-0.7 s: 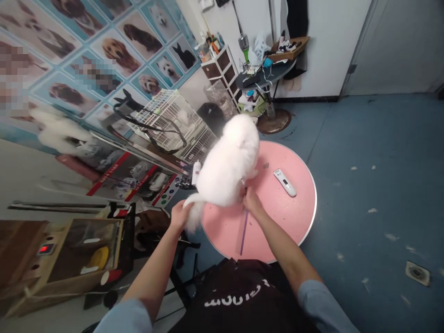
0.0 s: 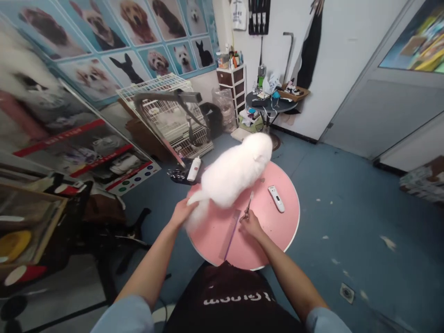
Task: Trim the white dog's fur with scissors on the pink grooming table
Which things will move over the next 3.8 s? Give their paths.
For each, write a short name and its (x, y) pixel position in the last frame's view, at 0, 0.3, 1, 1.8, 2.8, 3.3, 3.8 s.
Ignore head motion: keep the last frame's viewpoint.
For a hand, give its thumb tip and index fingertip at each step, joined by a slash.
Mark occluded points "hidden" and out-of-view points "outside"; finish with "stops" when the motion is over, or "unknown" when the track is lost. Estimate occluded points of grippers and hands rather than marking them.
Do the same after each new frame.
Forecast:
metal grooming scissors: (248, 208) (236, 208) (241, 196) (245, 195) (270, 164) (349, 165) outside
fluffy white dog: (234, 172) (233, 174) (227, 174) (224, 175) (233, 171) (232, 172) (228, 170)
left hand: (198, 202)/(196, 204) (198, 207)/(197, 208) (194, 201)/(196, 204) (192, 201)/(197, 203) (197, 200)/(197, 202) (198, 202)/(194, 202) (229, 199)/(224, 199)
right hand: (239, 218)/(243, 214) (226, 218)/(230, 216) (230, 207)/(235, 205) (237, 209)/(242, 206) (287, 164)/(282, 165) (338, 191)/(343, 211) outside/(429, 184)

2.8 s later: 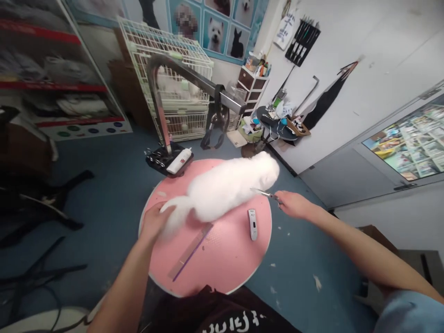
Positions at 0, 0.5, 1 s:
metal grooming scissors: (266, 194) (369, 260) (426, 251)
left hand: (176, 206)/(174, 207) (174, 207)/(169, 204) (214, 219)/(208, 216)
right hand: (282, 203)/(276, 201) (359, 288)/(349, 303) (436, 281)/(404, 286)

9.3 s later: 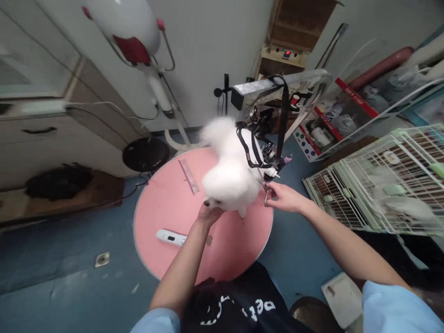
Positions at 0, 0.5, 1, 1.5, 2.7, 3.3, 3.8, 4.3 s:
metal grooming scissors: (265, 188) (261, 181) (254, 185) (241, 186) (246, 180) (245, 175) (238, 168) (256, 182)
fluffy white dog: (234, 169) (235, 169) (230, 175) (232, 175) (243, 174) (243, 173) (244, 174) (240, 173)
left hand: (215, 194)/(217, 191) (215, 190)/(218, 189) (203, 200)/(210, 191) (205, 203)/(208, 195) (217, 200)/(224, 192) (223, 204)/(221, 203) (222, 203)/(224, 198) (215, 196)/(222, 188)
right hand: (268, 201)/(266, 195) (268, 193)/(264, 190) (270, 196)/(266, 195) (261, 196)/(257, 192) (261, 196)/(260, 191) (256, 190)/(259, 187) (251, 186)/(254, 181) (263, 204)/(263, 196)

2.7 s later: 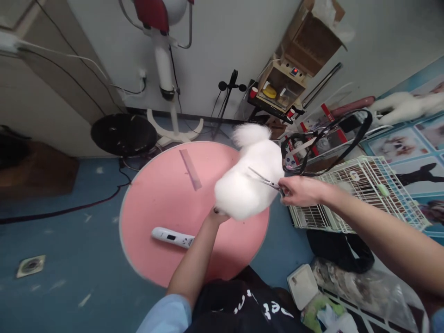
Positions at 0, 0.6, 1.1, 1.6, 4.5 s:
metal grooming scissors: (269, 182) (271, 177) (262, 170) (274, 185) (274, 185)
left hand: (223, 198)/(229, 190) (231, 203)/(230, 202) (228, 201)/(231, 197) (222, 194)/(229, 186) (214, 194)/(224, 193)
right hand: (285, 198)/(281, 193) (284, 193)/(285, 190) (277, 188)/(277, 184) (281, 205)/(279, 198) (286, 200)/(281, 196)

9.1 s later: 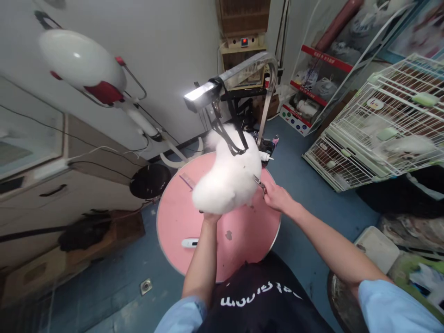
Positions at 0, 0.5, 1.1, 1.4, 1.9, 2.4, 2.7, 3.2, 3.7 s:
metal grooming scissors: (259, 183) (263, 173) (264, 162) (264, 161) (255, 163) (251, 163) (250, 162) (277, 189) (245, 259)
fluffy white dog: hidden (229, 174) (232, 173) (234, 172) (237, 169) (239, 168) (240, 168) (241, 172) (241, 172)
right hand: (263, 194)/(262, 190) (267, 184)/(264, 179) (270, 177)/(267, 172) (270, 176)/(268, 172) (266, 177)/(263, 172) (263, 175)/(260, 169) (263, 175)/(261, 169) (269, 206)/(277, 198) (251, 283)/(257, 270)

